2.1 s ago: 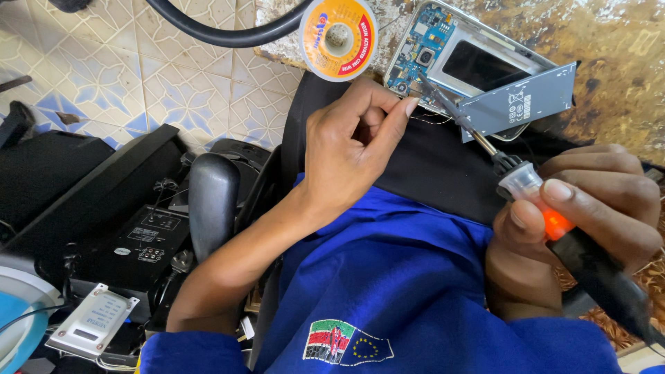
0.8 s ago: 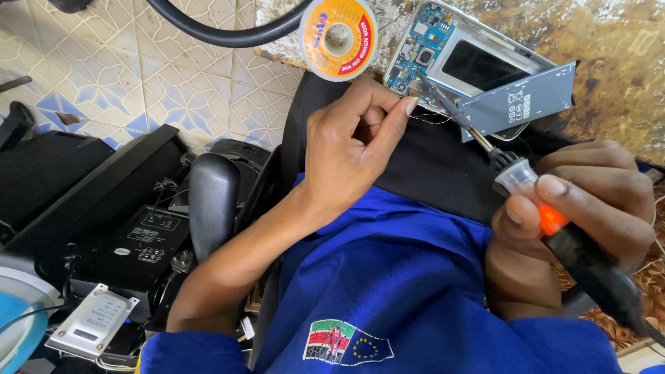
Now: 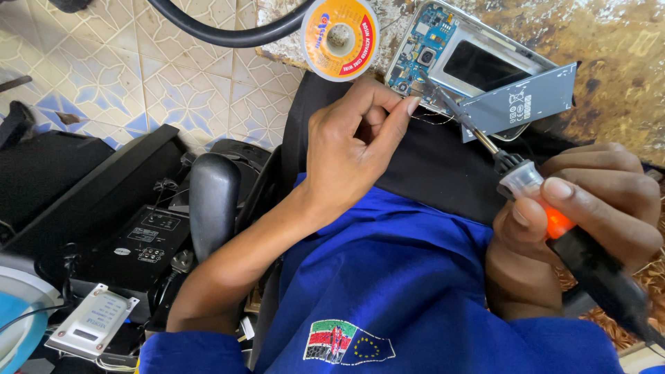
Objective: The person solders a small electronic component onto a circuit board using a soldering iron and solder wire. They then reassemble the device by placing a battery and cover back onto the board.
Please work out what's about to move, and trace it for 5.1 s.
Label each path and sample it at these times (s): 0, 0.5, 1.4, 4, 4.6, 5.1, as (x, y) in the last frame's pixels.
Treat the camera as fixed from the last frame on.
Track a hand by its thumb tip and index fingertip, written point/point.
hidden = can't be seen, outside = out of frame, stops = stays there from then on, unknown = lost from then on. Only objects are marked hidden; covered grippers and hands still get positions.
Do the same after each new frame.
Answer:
black and orange soldering iron: (551, 216) (553, 217) (565, 222) hidden hidden hidden
gray phone battery: (517, 103) (517, 103) (517, 103) (517, 103) (517, 103) (534, 97)
left hand: (409, 102)/(396, 122) (407, 102)/(393, 124) (406, 105)/(391, 127) (398, 132)/(403, 156) (433, 146)/(430, 165) (418, 135)/(413, 157)
right hand: (525, 199)/(566, 196) (528, 202)/(569, 198) (540, 205)/(574, 204) unknown

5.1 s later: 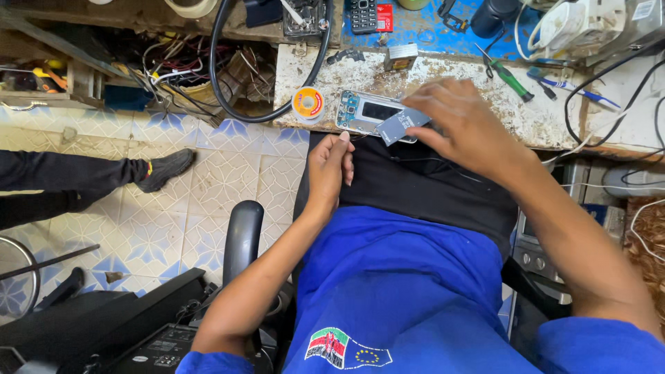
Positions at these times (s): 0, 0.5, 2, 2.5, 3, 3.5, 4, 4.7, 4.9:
gray phone battery: (403, 124) (401, 126) (403, 119) (403, 127) (397, 126) (387, 115) (392, 129) (392, 123) (390, 120)
left hand: (345, 136)/(350, 152) (335, 137)/(340, 142) (342, 138)/(347, 140) (362, 134)/(363, 119) (354, 131)/(355, 122) (352, 135)/(353, 128) (369, 131)/(379, 135) (363, 128)/(374, 133) (363, 127)/(373, 131)
right hand: (409, 131)/(407, 101) (392, 148)/(384, 121) (385, 135)/(386, 105) (386, 145)/(385, 113) (380, 146)/(374, 117) (368, 131)/(370, 109) (371, 143)/(376, 122) (417, 135)/(419, 123) (411, 134)/(416, 117)

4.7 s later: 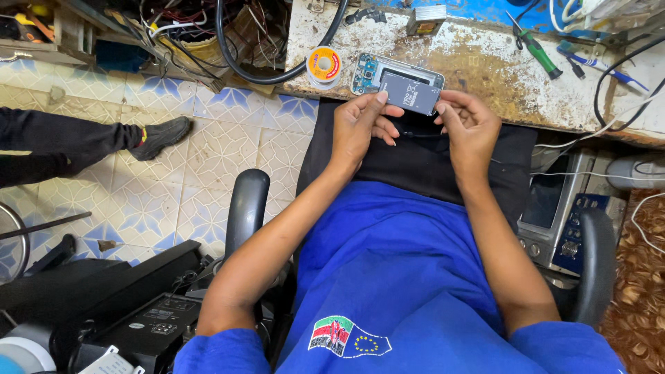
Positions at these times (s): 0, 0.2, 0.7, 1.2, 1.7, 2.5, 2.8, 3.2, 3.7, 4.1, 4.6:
gray phone battery: (409, 93) (407, 91) (397, 81) (398, 82) (403, 78) (408, 79) (405, 78) stops
left hand: (384, 94)/(394, 101) (384, 93)/(394, 98) (376, 87)/(387, 89) (376, 85)/(386, 98) (382, 80)/(390, 91) (387, 81)/(388, 106) (387, 79)/(387, 104) (387, 80)/(390, 101) (381, 86)/(390, 87) (379, 91)/(385, 98) (374, 95)/(385, 113)
right hand: (440, 105)/(443, 93) (434, 104)/(440, 86) (435, 94)/(435, 72) (436, 95)/(429, 74) (438, 95)/(429, 84) (441, 84)/(438, 69) (410, 86)/(419, 62) (394, 90)/(399, 65) (398, 85)/(403, 64) (400, 84)/(402, 72) (409, 86)/(403, 74)

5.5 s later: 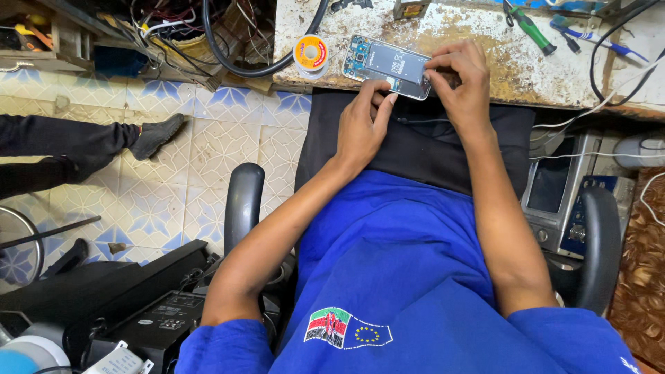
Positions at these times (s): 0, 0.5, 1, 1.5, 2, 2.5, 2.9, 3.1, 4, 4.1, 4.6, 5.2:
gray phone battery: (396, 62) (397, 63) (396, 62) (394, 62) (395, 63) (396, 65) (394, 78) (389, 89) (424, 151) (416, 173) (413, 216) (412, 208)
open smartphone with exposed circuit board: (388, 68) (388, 67) (387, 67) (386, 66) (387, 67) (388, 68) (387, 83) (382, 91) (411, 141) (403, 159) (401, 201) (395, 196)
left hand: (393, 97)/(389, 89) (393, 98)/(391, 89) (394, 100)/(393, 89) (392, 98)/(383, 64) (395, 100)/(374, 61) (389, 101)/(382, 73) (390, 94)/(390, 108) (390, 94)/(391, 106) (422, 157)/(414, 167) (429, 165)/(432, 161) (439, 217)/(459, 188) (416, 204)/(437, 169)
right hand: (425, 67)/(428, 68) (423, 76)/(427, 65) (417, 75)/(428, 64) (418, 75)/(420, 60) (414, 79)/(420, 60) (400, 97)/(403, 62) (395, 111)/(403, 79) (386, 124)/(399, 88) (442, 161)/(432, 180) (436, 177)/(429, 194) (424, 226)/(416, 217) (483, 265)/(459, 236)

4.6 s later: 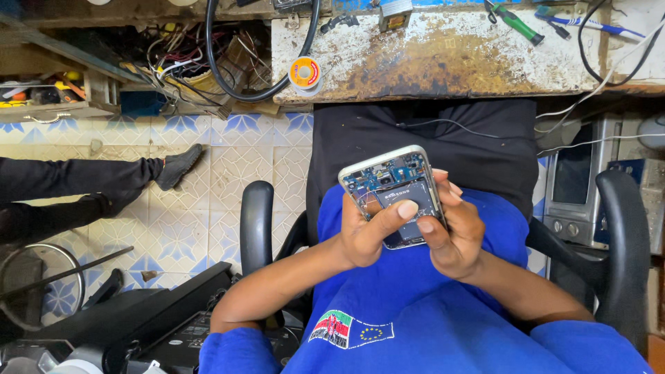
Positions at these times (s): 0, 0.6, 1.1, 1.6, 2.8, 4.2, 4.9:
open smartphone with exposed circuit board: (395, 196) (385, 190) (398, 208) (402, 214) (405, 210) (408, 207) (406, 192)
left hand: (427, 205)/(443, 176) (404, 195)/(422, 161) (417, 213)/(434, 181) (422, 218)/(438, 187) (424, 214)/(439, 183) (424, 213)/(440, 182) (423, 200)/(443, 174)
right hand: (423, 220)/(416, 213) (475, 247)/(453, 224) (455, 329)/(429, 279) (455, 324)/(429, 274) (452, 314)/(426, 266) (442, 312)/(421, 266) (448, 301)/(427, 258)

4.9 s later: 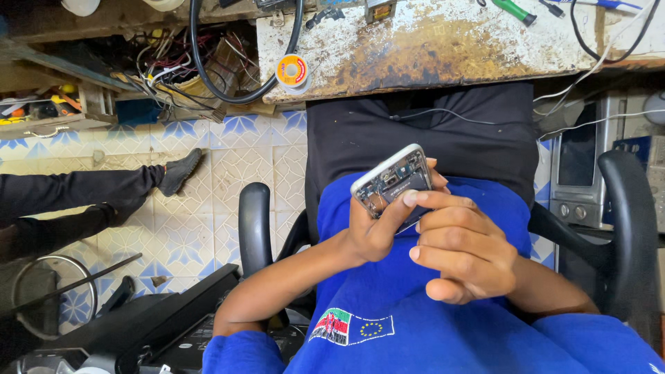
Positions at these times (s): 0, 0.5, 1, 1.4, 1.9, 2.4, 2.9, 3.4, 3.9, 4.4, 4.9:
gray phone battery: (405, 194) (407, 188) (413, 192) (412, 196) (413, 198) (416, 206) (418, 206) (419, 203) stops
open smartphone with exposed circuit board: (394, 187) (399, 183) (401, 183) (399, 184) (402, 186) (405, 195) (418, 190) (419, 189) (416, 186) stops
left hand: (411, 194)/(431, 166) (417, 187)/(434, 163) (429, 184)/(442, 190) (427, 175)/(440, 189) (416, 189)/(436, 163) (422, 199)/(440, 179) (424, 200)/(445, 175) (422, 204)/(441, 192) (427, 195)/(449, 189) (426, 192)/(444, 183) (426, 191)/(442, 170)
right hand: (438, 297)/(417, 253) (432, 275)/(413, 239) (410, 227)/(406, 182) (420, 226)/(412, 185) (460, 192)/(450, 178) (455, 196)/(447, 180) (423, 195)/(424, 185) (423, 186)/(422, 195) (431, 198)/(426, 196) (436, 194)/(433, 193) (438, 193)/(440, 191)

